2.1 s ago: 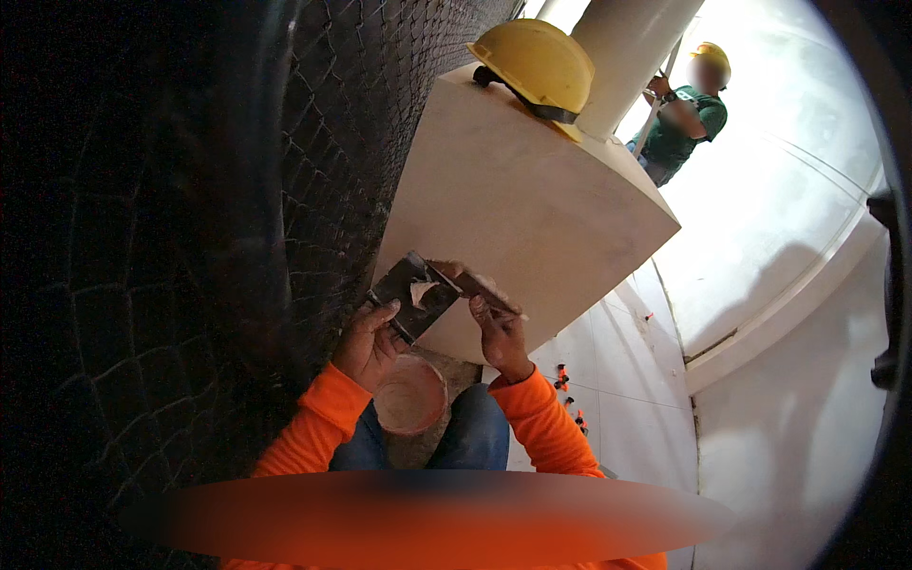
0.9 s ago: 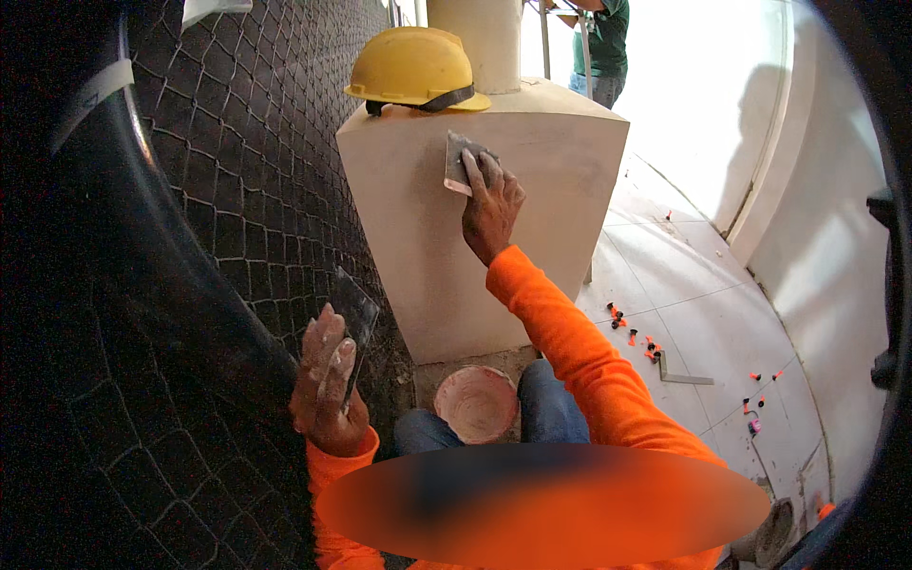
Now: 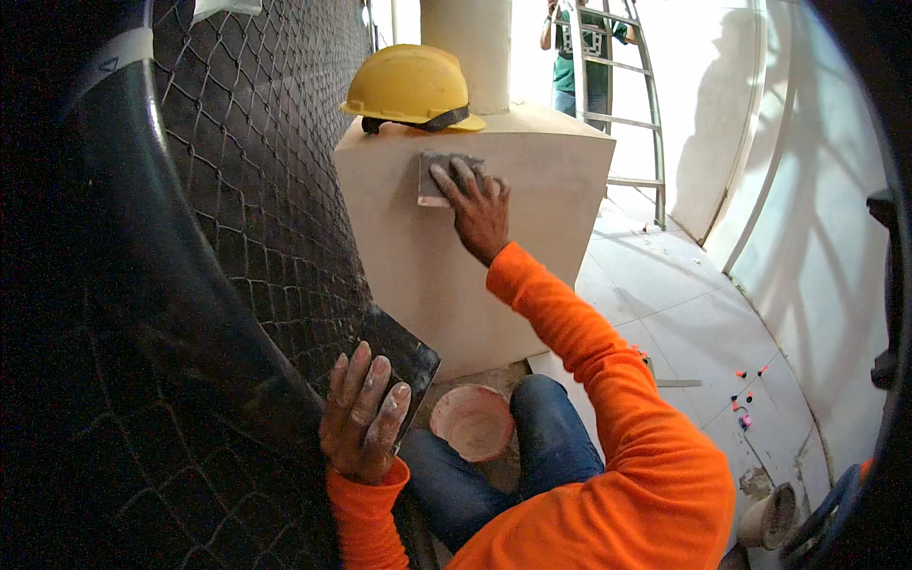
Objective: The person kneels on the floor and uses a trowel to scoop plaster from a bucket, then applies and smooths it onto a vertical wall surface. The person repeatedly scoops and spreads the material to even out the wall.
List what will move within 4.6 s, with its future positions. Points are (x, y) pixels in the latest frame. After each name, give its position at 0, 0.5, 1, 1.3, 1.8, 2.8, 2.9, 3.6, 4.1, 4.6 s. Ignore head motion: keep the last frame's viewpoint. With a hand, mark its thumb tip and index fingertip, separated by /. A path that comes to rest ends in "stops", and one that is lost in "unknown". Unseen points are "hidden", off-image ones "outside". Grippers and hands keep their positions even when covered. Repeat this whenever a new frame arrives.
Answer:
metal putty scraper with pale handle: (447, 180) (459, 165) (435, 164) (429, 193) (444, 208) (438, 186) (446, 179) (457, 172) (469, 163) (394, 167)
left hand: (399, 393)/(402, 384) (398, 400)/(401, 391) (399, 403)/(400, 394) (399, 403)/(399, 389) (392, 412)/(395, 389) (401, 401)/(402, 391) (401, 401)/(403, 391) (393, 411)/(394, 396) stops
right hand: (462, 200)/(439, 171) (469, 183)/(448, 159) (450, 187)/(426, 161) (441, 206)/(415, 181) (443, 226)/(446, 191) (447, 207)/(425, 178) (459, 198)/(436, 169) (472, 192)/(447, 167) (465, 198)/(480, 153) (388, 198)/(397, 157)

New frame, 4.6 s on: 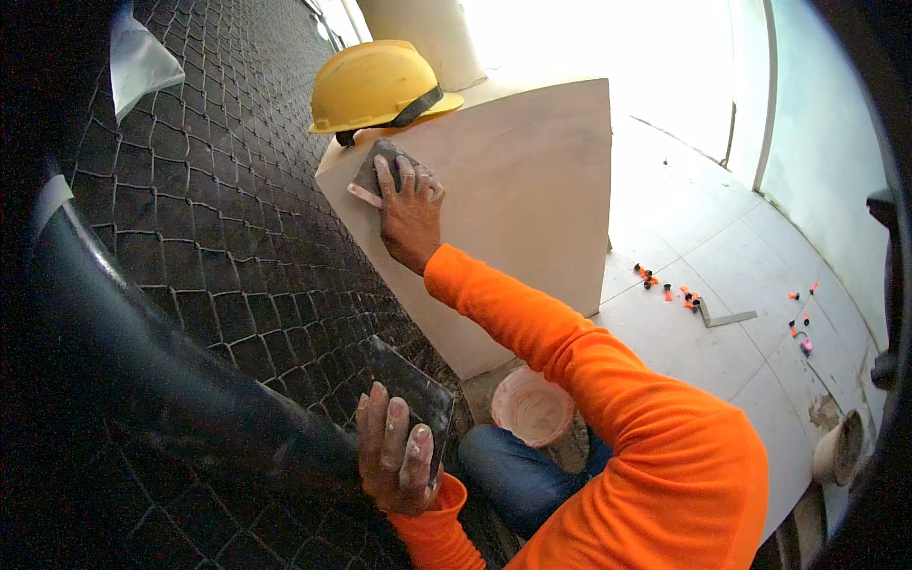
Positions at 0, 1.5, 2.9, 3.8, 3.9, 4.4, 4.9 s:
metal putty scraper with pale handle: (385, 172) (398, 189) (365, 204) (408, 155) (398, 177) (391, 274) (420, 200)
metal putty scraper with dark handle: (412, 402) (405, 403) (426, 387) (427, 383) (427, 386) (425, 393) (420, 400)
left hand: (428, 444)/(421, 423) (429, 449)/(415, 419) (447, 425)/(441, 416) (453, 421)/(443, 411) (453, 423)/(443, 413) (447, 429)/(436, 420) (439, 424)/(432, 422)
right hand: (389, 206)/(384, 162) (405, 223)/(398, 179) (380, 227)/(349, 206) (423, 187)/(409, 148) (411, 201)/(393, 167) (404, 288)/(375, 266) (429, 220)/(413, 191)

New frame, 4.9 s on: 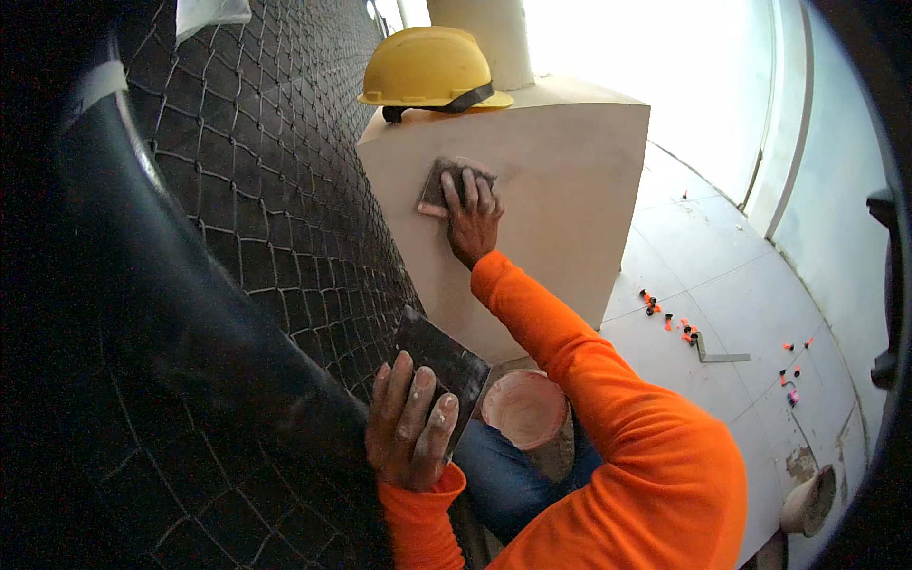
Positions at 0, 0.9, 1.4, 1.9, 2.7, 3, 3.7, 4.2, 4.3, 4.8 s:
metal putty scraper with pale handle: (453, 188) (412, 219) (445, 214) (402, 183) (411, 166) (426, 221) (518, 312) (536, 329) (547, 340) (518, 389)
metal putty scraper with dark handle: (439, 373) (439, 374) (445, 368) (453, 363) (453, 352) (452, 352) (471, 369) (466, 363) (458, 363) (486, 386)
left hand: (451, 402)/(451, 396) (446, 410)/(449, 399) (457, 402)/(457, 391) (465, 402)/(469, 388) (477, 397)/(474, 374) (476, 399)/(470, 375) (463, 382)/(459, 364) (467, 386)/(458, 371) (465, 387)/(456, 371) (480, 417)/(486, 391)
right hand: (457, 209)/(448, 178) (413, 239)/(406, 208) (457, 236)/(447, 202) (412, 204)/(380, 182) (427, 190)/(396, 165) (442, 242)/(412, 225) (518, 323)/(513, 323) (549, 336)/(539, 323) (555, 341)/(544, 332) (528, 386)/(516, 388)

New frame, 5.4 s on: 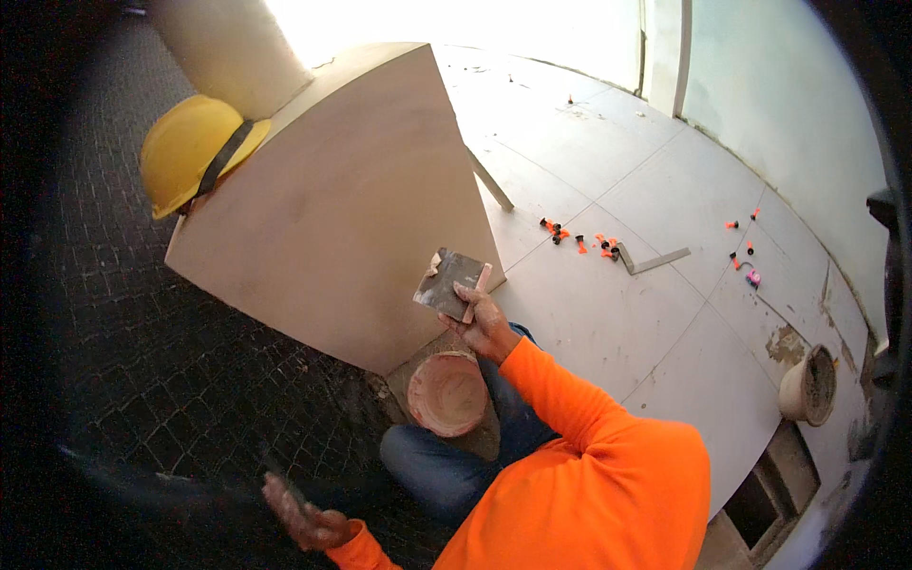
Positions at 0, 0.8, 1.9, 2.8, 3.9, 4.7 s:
metal putty scraper with pale handle: (452, 284) (393, 349) hidden (521, 192) (537, 138) (449, 299)
metal putty scraper with dark handle: (291, 492) (368, 401) (204, 431) hidden outside (410, 415)
left hand: (303, 502)/(280, 479) (363, 424)/(355, 404) (227, 453)/(203, 440) outside outside (422, 440)/(400, 423)
right hand: (456, 284)/(451, 281) (411, 361)/(386, 356) outside (527, 210)/(522, 200) (555, 144)/(534, 132) (461, 290)/(436, 260)

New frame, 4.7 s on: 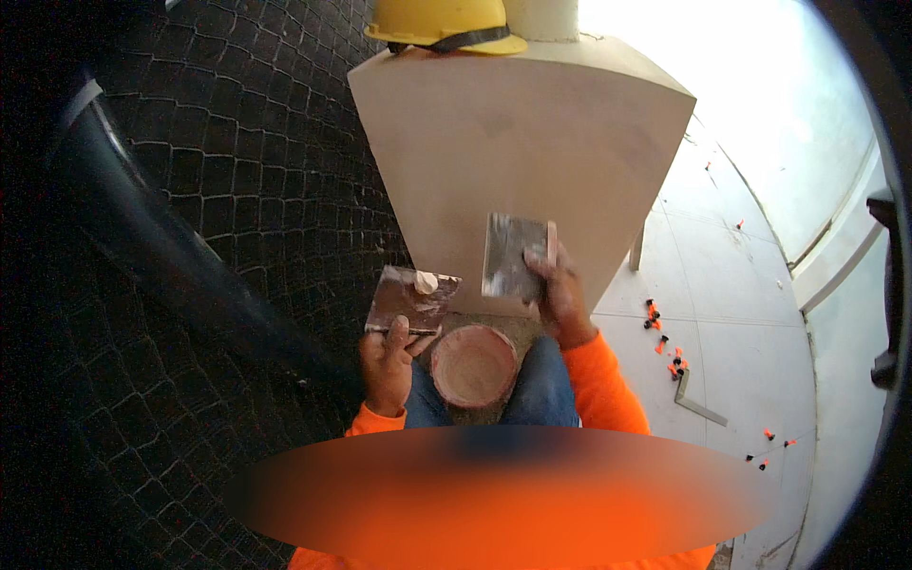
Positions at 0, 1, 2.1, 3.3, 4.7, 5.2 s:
metal putty scraper with pale handle: (519, 258) (627, 206) (636, 145) (573, 177) (557, 167) (610, 165)
metal putty scraper with dark handle: (412, 301) hidden hidden (270, 286) (265, 287) (257, 288)
left hand: (400, 322)/(400, 300) (268, 344)/(266, 316) (267, 339)/(263, 308) (284, 361)/(273, 338) (275, 357)/(272, 346) (289, 369)/(269, 344)
right hand: (530, 257)/(537, 226) (603, 203)/(631, 205) (622, 132)/(642, 155) (557, 186)/(582, 172) (549, 181)/(578, 165) (587, 158)/(618, 165)

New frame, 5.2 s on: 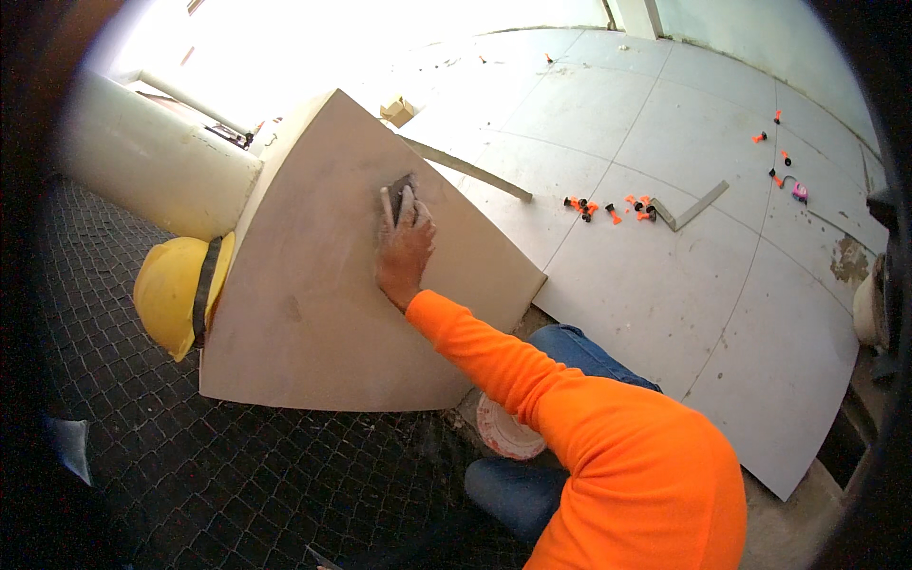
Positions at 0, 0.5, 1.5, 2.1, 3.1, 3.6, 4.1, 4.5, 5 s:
metal putty scraper with pale handle: (399, 199) (300, 278) (422, 189) (364, 135) (425, 274) (391, 195) (444, 129) (422, 130) (514, 312)
metal putty scraper with dark handle: (323, 559) (337, 563) (342, 559) (334, 562) (402, 513) (398, 546) (378, 560) (383, 558) (429, 509)
left hand: outside outside outside/(339, 567) outside/(333, 565) (414, 532)/(404, 517) (407, 555)/(399, 550) (393, 565)/(382, 553) (395, 565)/(382, 555) (438, 524)/(432, 513)
right hand: (380, 220)/(403, 190) (313, 294)/(300, 260) (415, 204)/(429, 174) (340, 154)/(374, 131) (440, 284)/(421, 281) (415, 203)/(381, 212) (449, 151)/(442, 135) (426, 133)/(431, 125) (518, 307)/(513, 288)

